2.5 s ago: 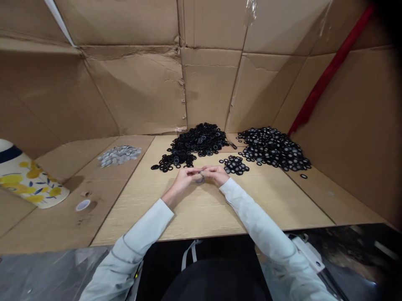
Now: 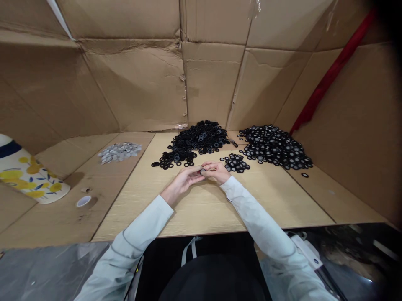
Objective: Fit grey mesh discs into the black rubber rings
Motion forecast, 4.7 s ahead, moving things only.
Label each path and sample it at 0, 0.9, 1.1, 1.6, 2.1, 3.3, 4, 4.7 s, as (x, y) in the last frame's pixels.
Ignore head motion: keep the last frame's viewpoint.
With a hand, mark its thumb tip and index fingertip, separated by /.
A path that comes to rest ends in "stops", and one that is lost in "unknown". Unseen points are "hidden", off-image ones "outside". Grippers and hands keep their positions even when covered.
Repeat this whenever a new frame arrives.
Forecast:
left hand: (201, 168)/(203, 167) (201, 169)/(203, 168) (203, 171)/(204, 167) (202, 171)/(203, 167) (202, 171)/(201, 167) (202, 171)/(202, 166) (203, 171)/(201, 168) (192, 168)/(193, 168)

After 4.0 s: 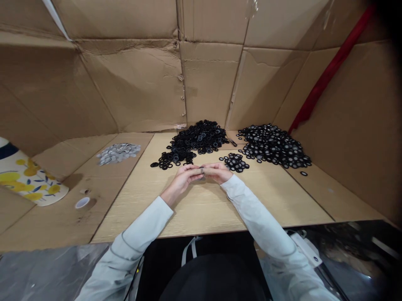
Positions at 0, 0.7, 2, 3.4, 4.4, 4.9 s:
left hand: (202, 171)/(200, 168) (191, 168)/(193, 168) (188, 167)/(180, 172) (206, 171)/(206, 169) (207, 172)/(208, 170) (205, 169)/(206, 173)

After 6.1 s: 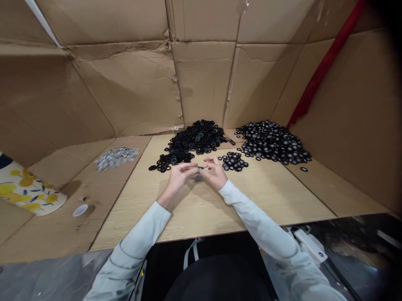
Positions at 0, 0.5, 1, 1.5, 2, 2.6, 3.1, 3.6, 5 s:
left hand: (200, 171)/(198, 165) (202, 173)/(199, 164) (199, 172)/(193, 173) (198, 171)/(194, 164) (199, 172)/(195, 168) (198, 171)/(193, 169) (199, 172)/(194, 168) (198, 171)/(194, 166) (200, 171)/(193, 170)

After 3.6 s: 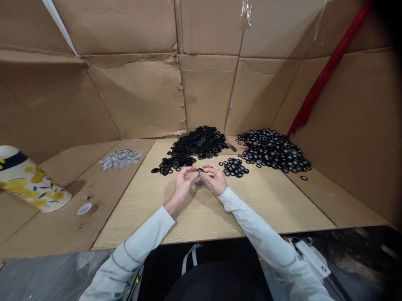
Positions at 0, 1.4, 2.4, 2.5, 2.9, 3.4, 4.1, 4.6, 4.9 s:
black rubber ring: (200, 171) (203, 171) (203, 172) (203, 172) (204, 172) (208, 173) hidden hidden hidden
left hand: (201, 175)/(196, 170) (202, 175)/(195, 173) (199, 172)/(197, 170) (199, 172)/(200, 172) (200, 175)/(202, 172) (201, 177)/(202, 175) (203, 180)/(204, 178) (206, 181)/(207, 180) (210, 190)/(205, 171)
right hand: (200, 173)/(199, 174) (203, 172)/(202, 175) (203, 172)/(202, 174) (203, 172)/(202, 174) (204, 172)/(201, 173) (211, 175)/(207, 174) (198, 185)/(196, 179) (203, 177)/(202, 181) (205, 177)/(205, 179)

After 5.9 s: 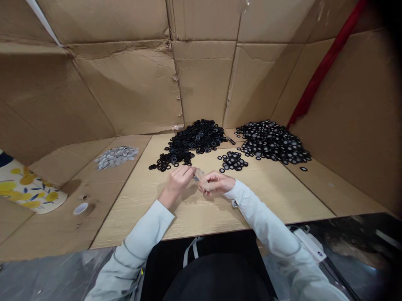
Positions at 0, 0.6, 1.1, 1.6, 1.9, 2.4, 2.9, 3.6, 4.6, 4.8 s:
left hand: (193, 173)/(196, 173) (193, 170)/(194, 169) (190, 171)/(193, 171) (193, 168)/(192, 173) (191, 168)/(190, 175) (190, 170)/(191, 172) (194, 174)/(196, 178) (199, 179)/(201, 179) (190, 172)/(192, 162) (204, 183)/(202, 161)
right hand: (204, 188)/(204, 190) (206, 174)/(200, 169) (197, 179)/(200, 183) (197, 176)/(197, 186) (198, 177)/(196, 166) (203, 173)/(200, 171) (199, 171)/(199, 172) (202, 173)/(196, 172) (204, 172)/(197, 172) (209, 165)/(204, 165)

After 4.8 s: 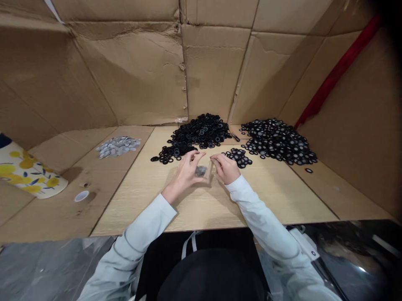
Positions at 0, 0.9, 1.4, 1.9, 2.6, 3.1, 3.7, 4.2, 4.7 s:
left hand: (207, 178)/(206, 156) (203, 173)/(203, 170) (212, 186)/(209, 161) (203, 178)/(202, 181) (201, 165)/(202, 162) (198, 157)/(207, 166) (199, 159)/(214, 171) (197, 159)/(218, 176) (206, 187)/(202, 189)
right hand: (213, 160)/(207, 161) (207, 176)/(203, 174) (211, 163)/(210, 167) (209, 164)/(209, 167) (200, 178)/(192, 175) (197, 180)/(190, 177) (196, 170)/(205, 162) (200, 172)/(202, 169) (208, 181)/(199, 182)

